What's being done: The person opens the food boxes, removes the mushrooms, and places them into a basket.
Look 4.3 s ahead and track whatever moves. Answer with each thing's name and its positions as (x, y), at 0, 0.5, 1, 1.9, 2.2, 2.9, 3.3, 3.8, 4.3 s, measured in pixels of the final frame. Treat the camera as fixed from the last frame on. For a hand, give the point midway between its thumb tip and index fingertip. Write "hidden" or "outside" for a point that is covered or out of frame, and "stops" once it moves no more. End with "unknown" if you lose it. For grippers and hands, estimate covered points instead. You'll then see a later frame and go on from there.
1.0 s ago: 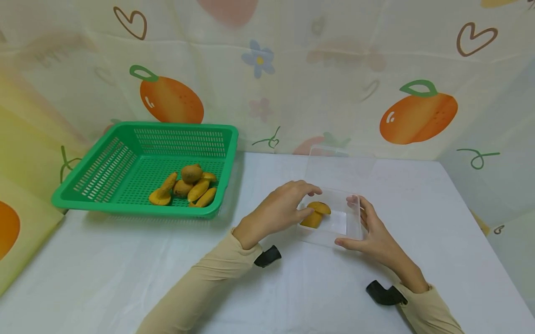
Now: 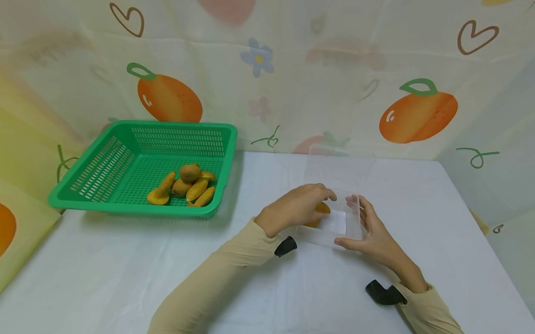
yellow-brown mushroom: (318, 212) (317, 213) (319, 215) (329, 217) (332, 222) (333, 211) (322, 206) (300, 199) (267, 192)
left hand: (323, 208) (319, 208) (319, 209) (332, 212) (334, 222) (334, 211) (324, 208) (302, 200) (270, 191)

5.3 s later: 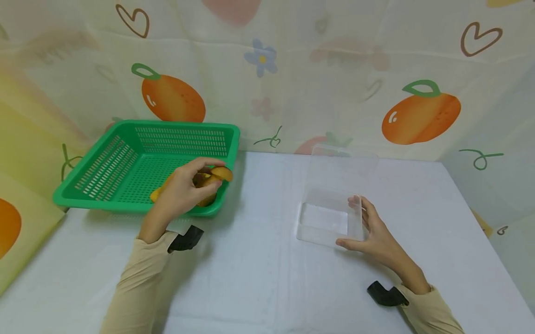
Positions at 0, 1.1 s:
yellow-brown mushroom: (216, 176) (195, 186)
left hand: (219, 174) (197, 183)

